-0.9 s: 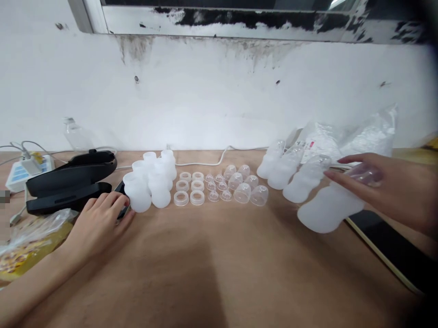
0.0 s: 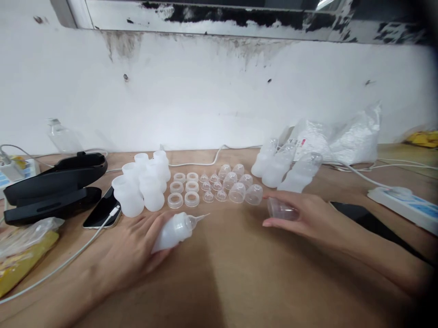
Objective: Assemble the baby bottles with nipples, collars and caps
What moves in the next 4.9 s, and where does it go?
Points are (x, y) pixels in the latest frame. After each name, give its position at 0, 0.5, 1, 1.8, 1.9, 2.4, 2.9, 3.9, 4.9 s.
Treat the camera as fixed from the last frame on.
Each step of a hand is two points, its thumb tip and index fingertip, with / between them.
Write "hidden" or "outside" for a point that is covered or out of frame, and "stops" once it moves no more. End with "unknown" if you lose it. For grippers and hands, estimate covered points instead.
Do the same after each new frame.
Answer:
frosted baby bottle body: (168, 234) (174, 234) (204, 235) (195, 222) (193, 225) (117, 221) (114, 217) stops
clear dome cap: (282, 210) (266, 207) stops
translucent screw collar: (184, 225) (190, 227) (221, 236) (210, 220) (215, 219) (205, 224) (209, 233) (198, 219) (194, 213)
clear silicone nipple: (196, 220) (204, 225) (230, 238) (221, 221) (220, 219) (209, 223) (213, 230) (214, 208) (213, 207)
left hand: (172, 240)/(177, 215) (174, 242)/(179, 217) (186, 235)/(204, 217) (191, 231)/(192, 211) (193, 236)/(190, 215) (129, 227)/(116, 213) (132, 233)/(112, 203) (197, 227)/(201, 213) (194, 220)/(197, 206)
right hand: (259, 221)/(256, 201) (258, 209)/(259, 192) (221, 215)/(221, 224) (206, 217)/(200, 215) (208, 226)/(198, 214) (209, 232)/(200, 216) (209, 230)/(206, 228) (214, 209)/(211, 203) (226, 187)/(228, 172)

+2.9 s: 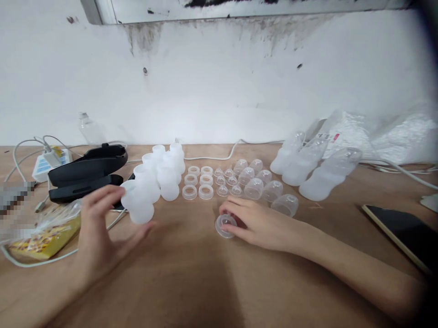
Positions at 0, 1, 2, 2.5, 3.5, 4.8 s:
frosted baby bottle body: (320, 184) (320, 184) (320, 184) (264, 203) (167, 235) (192, 234)
clear dome cap: (348, 159) (348, 159) (348, 159) (337, 174) (310, 210) (286, 199)
translucent screw collar: (225, 225) (214, 210) (210, 205) stops
translucent screw collar: (338, 167) (338, 167) (338, 167) (285, 183) (192, 212) (217, 223)
clear silicone nipple: (229, 221) (229, 201) stops
clear silicone nipple: hidden hidden hidden hidden (201, 204) (229, 218)
left hand: (152, 218)/(135, 189) (212, 219)/(216, 205) (209, 212)/(212, 199) (219, 219)/(224, 195) (171, 234)/(177, 210) (199, 246)/(203, 213)
right hand: (224, 222)/(221, 221) (229, 203)/(226, 197) (244, 181)/(246, 166) unknown

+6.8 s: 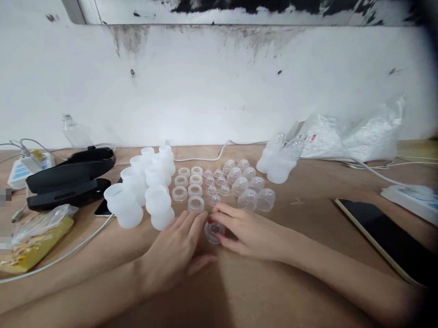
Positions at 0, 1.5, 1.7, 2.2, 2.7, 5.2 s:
frosted baby bottle body: (124, 206) (124, 206) (124, 206) (124, 206) (126, 201) (134, 197)
frosted baby bottle body: (159, 207) (159, 207) (159, 207) (159, 207) (152, 199) (158, 192)
translucent screw collar: (214, 232) (186, 207) (185, 204) (182, 206) stops
clear silicone nipple: (217, 229) (226, 200) stops
left hand: (212, 253)/(211, 221) (174, 206)/(177, 209) (179, 205)/(184, 203) (125, 219)/(102, 180) (138, 215)/(141, 194) (126, 147)/(136, 154)
right hand: (218, 234)/(213, 231) (227, 201)/(225, 198) (225, 200)/(221, 191) (168, 246)/(148, 222) (153, 210)/(138, 180) (199, 122)/(198, 118)

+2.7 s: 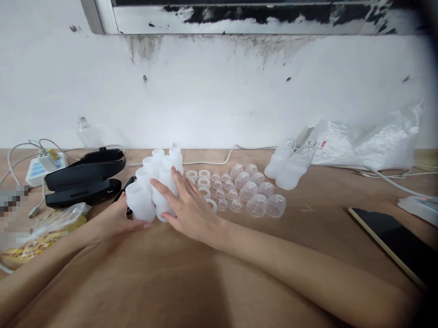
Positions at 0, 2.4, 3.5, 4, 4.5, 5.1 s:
frosted baby bottle body: (140, 201) (152, 195) stops
frosted baby bottle body: (164, 200) (170, 194) stops
frosted baby bottle body: (290, 175) (290, 175) (240, 253) (220, 256) (203, 254) (179, 252)
clear dome cap: (308, 151) (308, 151) (311, 248) (276, 254) (311, 225) (267, 222)
translucent screw collar: (301, 160) (301, 160) (270, 247) (248, 253) (230, 249) (207, 243)
clear silicone nipple: hidden hidden (299, 248) (270, 252) (248, 245) (225, 237)
left hand: (149, 216)/(152, 195) (140, 149)/(147, 156) (246, 273)/(267, 227) (210, 269)/(233, 232) unknown
right hand: (164, 211)/(153, 182) (212, 127)/(210, 123) (277, 269)/(265, 235) (266, 261)/(252, 225) (283, 237)/(272, 218) (263, 225)/(270, 210)

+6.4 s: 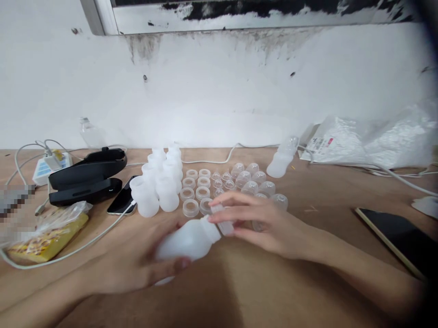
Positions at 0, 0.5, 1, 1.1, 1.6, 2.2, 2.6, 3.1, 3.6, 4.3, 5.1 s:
frosted baby bottle body: (185, 245) (155, 224) (134, 210) stops
frosted baby bottle body: (279, 165) (279, 165) (279, 165) (279, 165) (279, 165) (279, 165) (279, 165) (286, 153) (188, 245) (182, 258) (199, 262)
clear dome cap: (292, 144) (292, 144) (292, 144) (292, 144) (292, 144) (292, 144) (292, 144) (303, 132) (321, 207) (292, 228) (294, 226)
translucent screw collar: (223, 220) (211, 252) (213, 254) (213, 254) (212, 246) (210, 224) stops
translucent screw collar: (287, 152) (287, 152) (287, 152) (287, 152) (287, 152) (287, 152) (291, 147) (296, 141) (212, 231) (207, 246) (237, 251)
clear silicone nipple: (235, 221) (213, 249) (217, 250) (217, 250) (217, 244) (230, 216) stops
clear silicone nipple: hidden hidden hidden hidden hidden hidden hidden hidden (226, 224) (223, 242) hidden
right hand: (232, 226)/(209, 220) (216, 268)/(210, 248) (216, 256)/(213, 254) (216, 255)/(214, 253) (217, 238)/(215, 242) (229, 218)/(228, 214) (256, 168)/(257, 158) (284, 139)/(298, 123) (286, 223)/(285, 194) (285, 227)/(290, 202) (239, 273)/(223, 233)

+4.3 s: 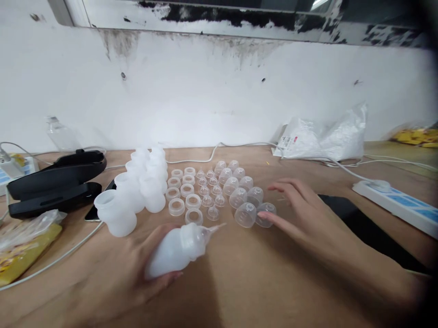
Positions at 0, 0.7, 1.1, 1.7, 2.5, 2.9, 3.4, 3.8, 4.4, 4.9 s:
frosted baby bottle body: (169, 255) (185, 256) (183, 252) (143, 212) stops
translucent screw collar: (193, 241) (220, 242) (226, 240) (205, 253) (203, 252) (194, 252) (179, 222) (176, 219) (172, 216) (169, 215)
clear silicone nipple: (207, 234) hidden hidden (212, 251) (210, 250) (223, 219) (226, 214) stops
left hand: (178, 263)/(184, 227) (199, 274)/(209, 248) (180, 271)/(187, 237) unknown
right hand: (260, 214)/(264, 193) (221, 260)/(206, 226) (229, 246)/(212, 237) (210, 266)/(199, 249) (216, 256)/(198, 244) (225, 223)/(215, 219) (226, 216)/(228, 212) (224, 215)/(226, 213) (219, 214)/(215, 210) (222, 211)/(220, 207)

